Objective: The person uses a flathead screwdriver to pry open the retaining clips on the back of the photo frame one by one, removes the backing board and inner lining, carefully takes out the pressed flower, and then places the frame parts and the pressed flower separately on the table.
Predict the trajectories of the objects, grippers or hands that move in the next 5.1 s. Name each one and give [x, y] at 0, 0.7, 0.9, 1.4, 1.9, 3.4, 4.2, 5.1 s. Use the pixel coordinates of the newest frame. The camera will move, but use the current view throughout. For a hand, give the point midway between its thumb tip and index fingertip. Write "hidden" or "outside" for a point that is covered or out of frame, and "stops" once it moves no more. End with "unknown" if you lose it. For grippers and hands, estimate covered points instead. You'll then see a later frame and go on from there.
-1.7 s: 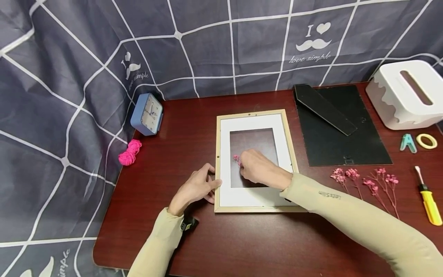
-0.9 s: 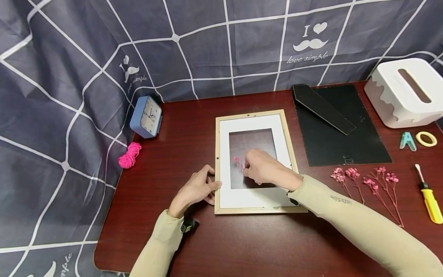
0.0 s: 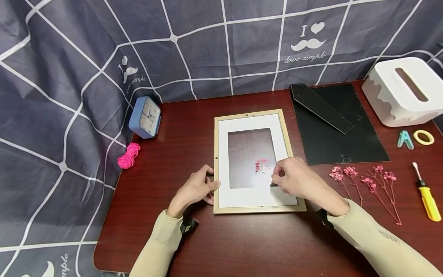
small pink pressed flower sprig: [266, 165] [309, 173] [320, 174] stops
right hand: [276, 180] [318, 190] [328, 191] [333, 191] [331, 188] [268, 176] [268, 176] [272, 175]

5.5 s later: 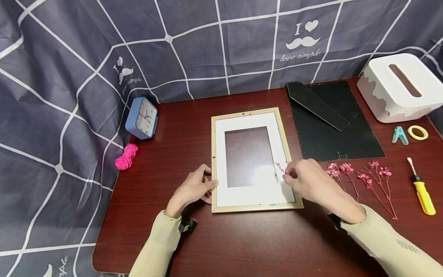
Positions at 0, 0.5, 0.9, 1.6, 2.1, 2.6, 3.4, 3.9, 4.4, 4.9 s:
small pink pressed flower sprig: [280, 168] [305, 180] [315, 182] [315, 182] [312, 180] stops
left hand: [218, 179] [218, 179] [218, 179] [218, 179] [217, 179] [218, 177] [228, 191] [229, 192] [227, 192] [227, 188]
right hand: [286, 178] [310, 189] [321, 192] [325, 193] [312, 195] [297, 198] stops

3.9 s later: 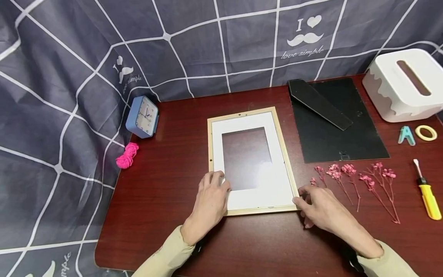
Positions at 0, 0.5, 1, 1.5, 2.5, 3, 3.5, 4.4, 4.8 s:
white mat board: [247, 159] [247, 159] [247, 159] [248, 160] [212, 132] [174, 131] [176, 135] stops
left hand: [228, 193] [226, 193] [226, 188] [222, 179] [189, 186] [150, 171] [148, 167] [152, 166] [154, 166]

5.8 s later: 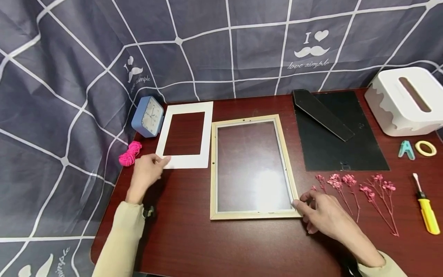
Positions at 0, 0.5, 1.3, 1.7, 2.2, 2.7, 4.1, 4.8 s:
light wooden photo frame: [251, 166] [251, 166] [255, 169] [254, 170] [253, 171] [253, 173] [244, 210] [249, 211]
clear plastic pane: [251, 166] [251, 166] [255, 168] [254, 169] [255, 168] [266, 164] [265, 117] [255, 123]
left hand: [170, 163] [214, 192] [224, 194] [221, 192] [222, 195] [223, 197] [206, 244] [209, 238]
right hand: [298, 204] [296, 207] [305, 210] [304, 206] [294, 200] [314, 195] [303, 89] [287, 97]

